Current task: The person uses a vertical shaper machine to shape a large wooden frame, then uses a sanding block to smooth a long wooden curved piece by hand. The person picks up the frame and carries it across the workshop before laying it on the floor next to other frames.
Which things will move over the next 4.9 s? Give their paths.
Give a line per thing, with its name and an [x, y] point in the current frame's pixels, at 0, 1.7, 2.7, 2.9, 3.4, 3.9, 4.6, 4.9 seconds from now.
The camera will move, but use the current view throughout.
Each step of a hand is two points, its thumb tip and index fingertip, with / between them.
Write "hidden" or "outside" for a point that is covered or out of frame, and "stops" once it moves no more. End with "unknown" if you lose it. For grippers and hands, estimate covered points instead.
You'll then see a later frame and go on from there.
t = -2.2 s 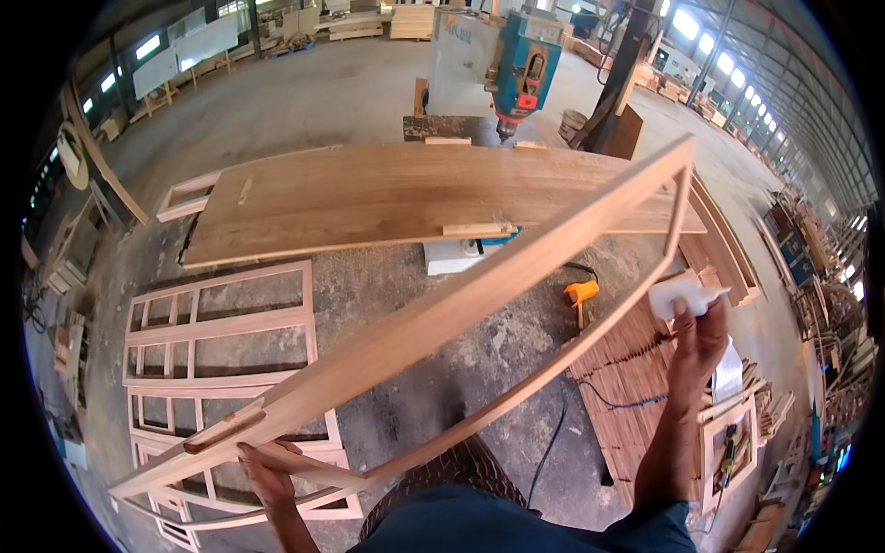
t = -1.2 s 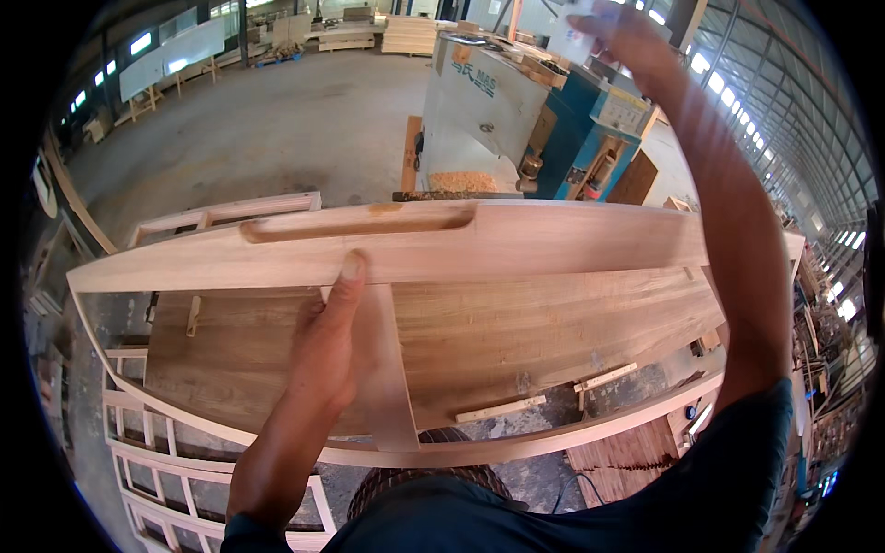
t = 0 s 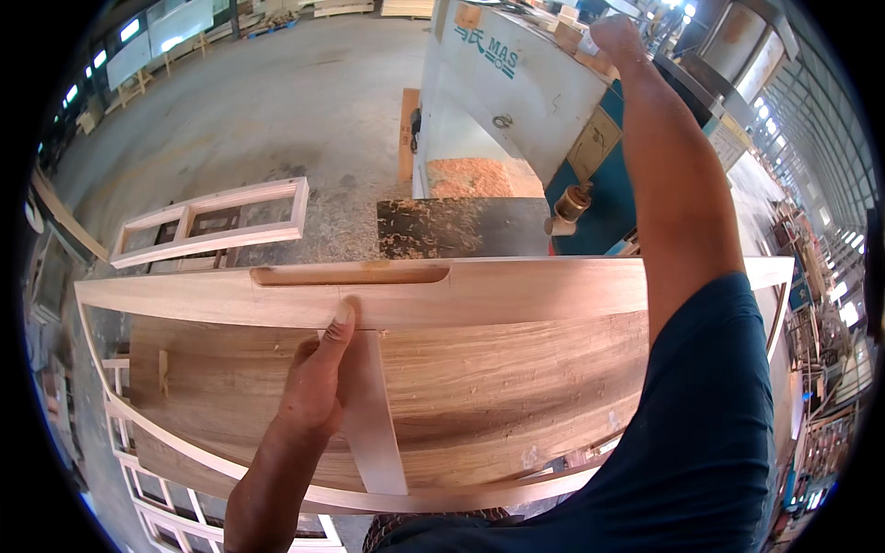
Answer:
long wooden door frame with crossbar: [368, 408] [557, 431] [663, 455] [671, 453] [639, 462] outside outside outside
white paper sheets: [717, 507] [717, 507] [722, 502] [721, 542] [719, 529] stops
orange air blow gun with blue hose: hidden hidden hidden [713, 513] [708, 509] [730, 501] [658, 477] [548, 532]
left hand: [344, 311]/[359, 306] [387, 409]/[335, 334] [651, 516]/[630, 491] [646, 514]/[629, 491] outside/[574, 534] outside unknown
right hand: [598, 29]/[600, 33] [664, 528]/[653, 531] [712, 520]/[712, 518] outside [700, 504]/[705, 512] [719, 508]/[717, 506] [644, 493]/[637, 487] [556, 533]/[548, 522]

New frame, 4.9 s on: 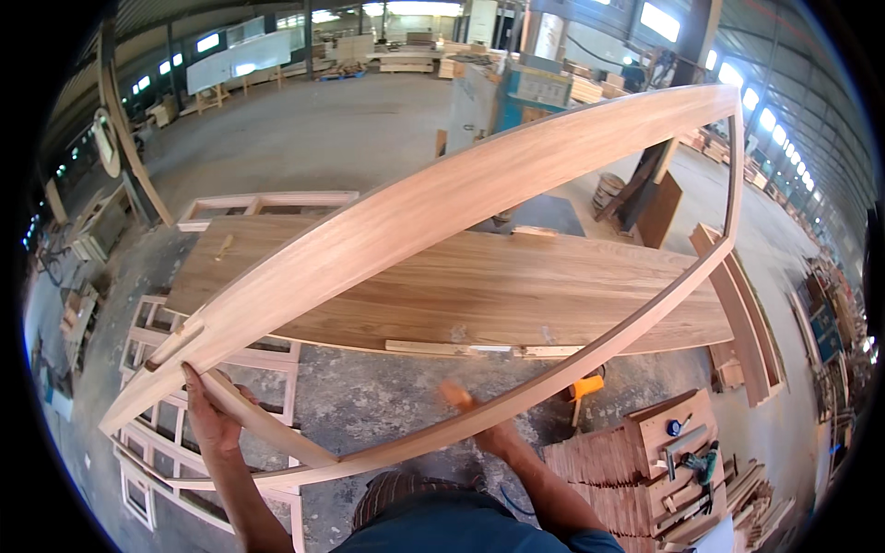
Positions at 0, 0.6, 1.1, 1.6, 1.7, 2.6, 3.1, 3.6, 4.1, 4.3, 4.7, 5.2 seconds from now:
long wooden door frame with crossbar: [265, 424] [276, 435] [271, 428] [282, 404] [283, 398] [391, 397] [448, 343] [454, 323] [458, 313] [459, 315] [452, 328] [459, 316]
orange air blow gun with blue hose: [456, 398] [573, 340] [489, 397] [596, 455] [613, 464] [717, 502] [695, 501] [695, 501] hidden hidden hidden hidden
left hand: [181, 368]/[210, 367] [194, 380]/[226, 378] [199, 369]/[235, 375] [215, 337]/[248, 343] [222, 325]/[252, 333] [372, 299]/[379, 295] [448, 254]/[454, 261] [454, 260]/[457, 277] [450, 265]/[451, 278] [457, 267]/[458, 276] [451, 316]/[434, 317] [344, 367]/[354, 382]
right hand: [467, 408]/[464, 402] [560, 351]/[558, 348] [492, 412]/[488, 408] [608, 395]/[607, 393] [661, 390]/[661, 388] [705, 510]/[719, 500] [654, 428]/[642, 425] [632, 386]/[630, 387] [626, 358]/[624, 360] [627, 357]/[626, 358] [624, 360]/[620, 362] [618, 361]/[613, 363]

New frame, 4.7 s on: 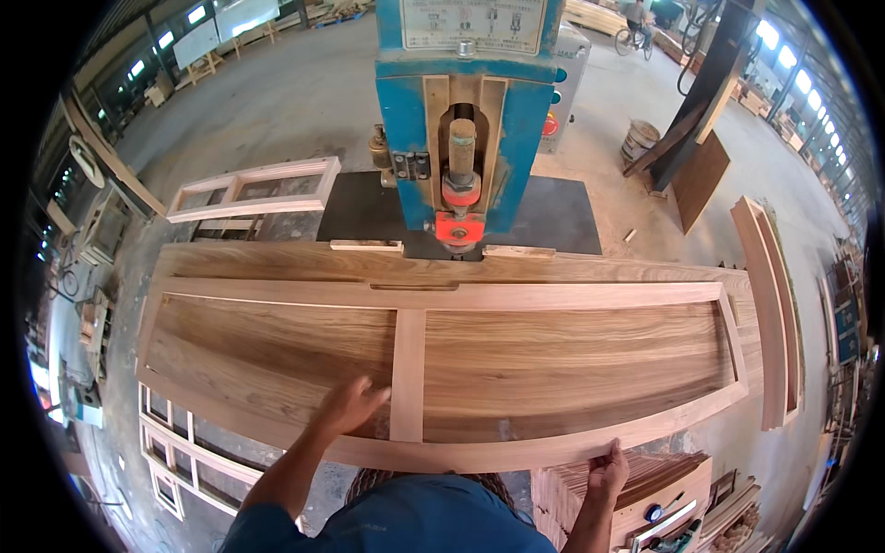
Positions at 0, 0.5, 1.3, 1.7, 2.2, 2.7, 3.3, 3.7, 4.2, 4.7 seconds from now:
long wooden door frame with crossbar: [408, 376] [409, 374] [409, 370] [411, 389] [410, 383] [413, 377] [435, 360] [423, 355] [437, 356] [440, 355]
left hand: [385, 396]/[367, 392] [280, 436]/[300, 441] [283, 426]/[297, 412] [287, 440]/[298, 426] [284, 438]/[296, 434] [268, 439]/[278, 430] [285, 415]/[290, 405] [289, 411]/[298, 405] [308, 417]/[316, 410] [313, 414]/[328, 418]
right hand: [618, 443]/[614, 441] [613, 436]/[606, 435] [607, 444]/[602, 441] [638, 453]/[628, 455] [622, 439]/[617, 442] [647, 435]/[641, 436] [660, 430]/[655, 430] [633, 427]/[631, 425] [638, 421]/[633, 421] [635, 417]/[624, 426]

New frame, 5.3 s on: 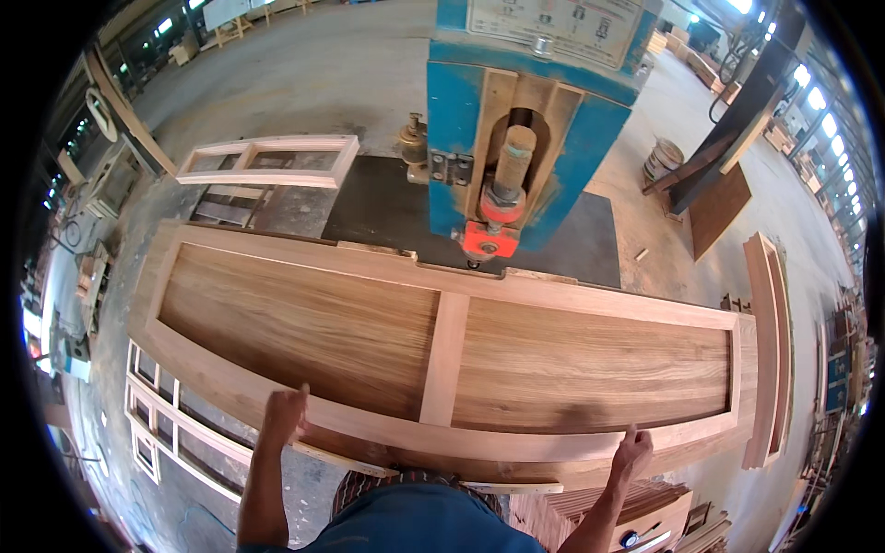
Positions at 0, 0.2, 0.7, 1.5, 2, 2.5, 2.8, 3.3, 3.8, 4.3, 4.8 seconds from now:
long wooden door frame with crossbar: [445, 359] [445, 359] [447, 368] [430, 357] [428, 349] [386, 322] [378, 310] [415, 364] [437, 380] [436, 382] [427, 385]
large wooden jig board: [470, 369] [470, 369] [482, 361] [502, 372] [489, 363] [454, 352] [479, 329] [477, 374] [486, 382] [489, 387] [480, 391]
left hand: [308, 385]/[304, 405] [331, 291]/[324, 291] [402, 248]/[392, 252] [385, 250]/[380, 250] [384, 247]/[380, 236] [354, 227]/[347, 218] [351, 218]/[348, 216] [382, 245]/[373, 251] [389, 262]/[382, 266] [385, 269]/[383, 261] [360, 282]/[358, 274]
right hand: [634, 422]/[629, 438] [627, 335]/[628, 336] [548, 272]/[551, 275] [537, 268]/[542, 280] [543, 264]/[543, 275] [532, 253]/[527, 264] [534, 252]/[530, 259] [551, 268]/[549, 275] [561, 280]/[561, 292] stops

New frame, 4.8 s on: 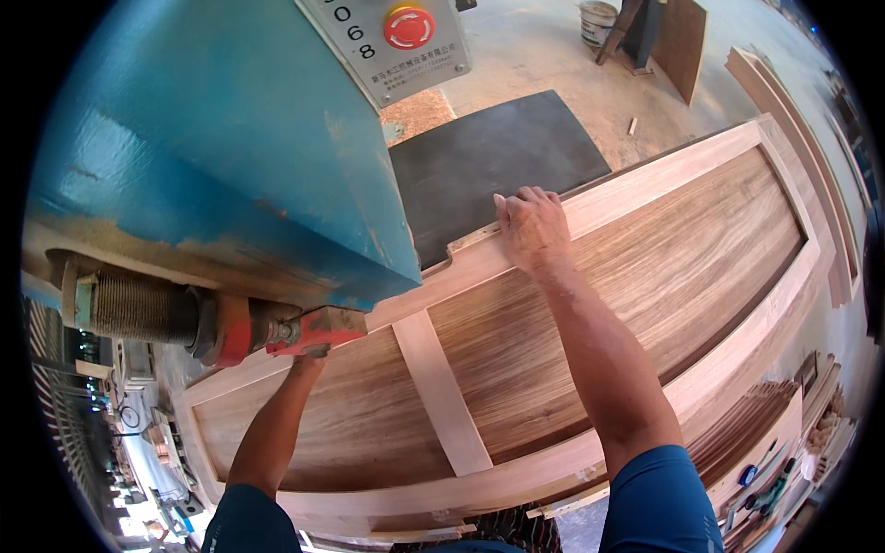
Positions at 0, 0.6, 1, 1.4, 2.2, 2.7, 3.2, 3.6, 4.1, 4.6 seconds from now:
long wooden door frame with crossbar: [441, 394] [442, 393] [438, 394] [436, 392] [426, 393] [432, 372] [458, 356] [438, 359] [413, 421] [421, 401]
large wooden jig board: [484, 383] [486, 382] [482, 382] [477, 380] [458, 384] [447, 382] stops
left hand: [324, 325]/[319, 318] [327, 325]/[322, 316] [328, 314]/[323, 307] [323, 320]/[318, 309] [322, 305]/[320, 302] [328, 278]/[327, 287] [424, 444]/[409, 425] [421, 483]/[402, 457] [394, 528]/[371, 497] [429, 365]/[450, 375]
right hand: [503, 199]/[512, 215] [503, 196]/[514, 214] [503, 201]/[512, 217] [506, 198]/[514, 214] [499, 196]/[512, 211] [677, 377]/[718, 375] [642, 387]/[685, 404] [665, 367]/[671, 375] [702, 426]/[703, 385] [690, 439]/[694, 398]

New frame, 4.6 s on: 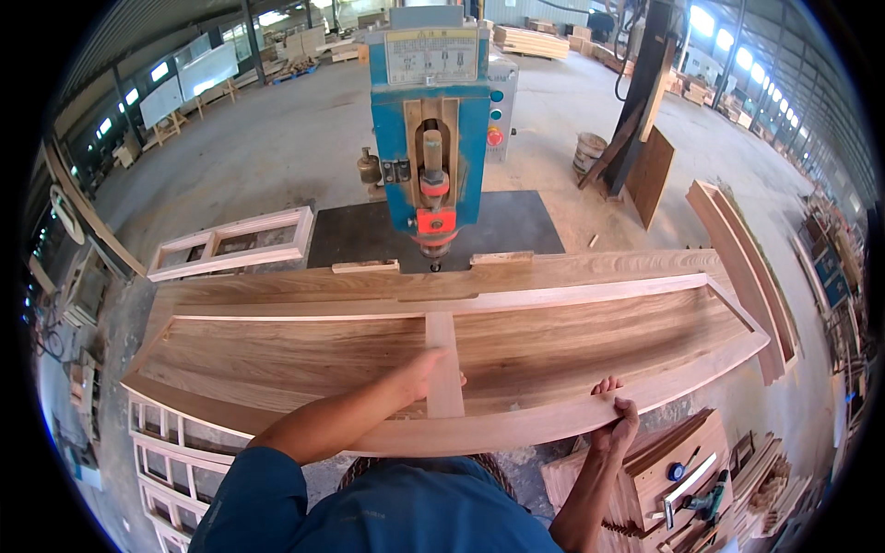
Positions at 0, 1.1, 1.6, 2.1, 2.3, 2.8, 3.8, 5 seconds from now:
long wooden door frame with crossbar: [442, 365] [385, 432] [374, 500] [383, 520] [390, 525] [380, 533] outside hidden
left hand: [451, 344]/[459, 358] [367, 405]/[388, 407] [339, 513]/[350, 502] [346, 540]/[349, 524] [352, 541]/[352, 525] outside/[330, 537] outside unknown
right hand: [620, 403]/[620, 382] [587, 488]/[595, 452] [564, 501]/[540, 499] [553, 492]/[538, 486] [553, 493]/[542, 486] [537, 489]/[521, 488] outside/[415, 533] outside

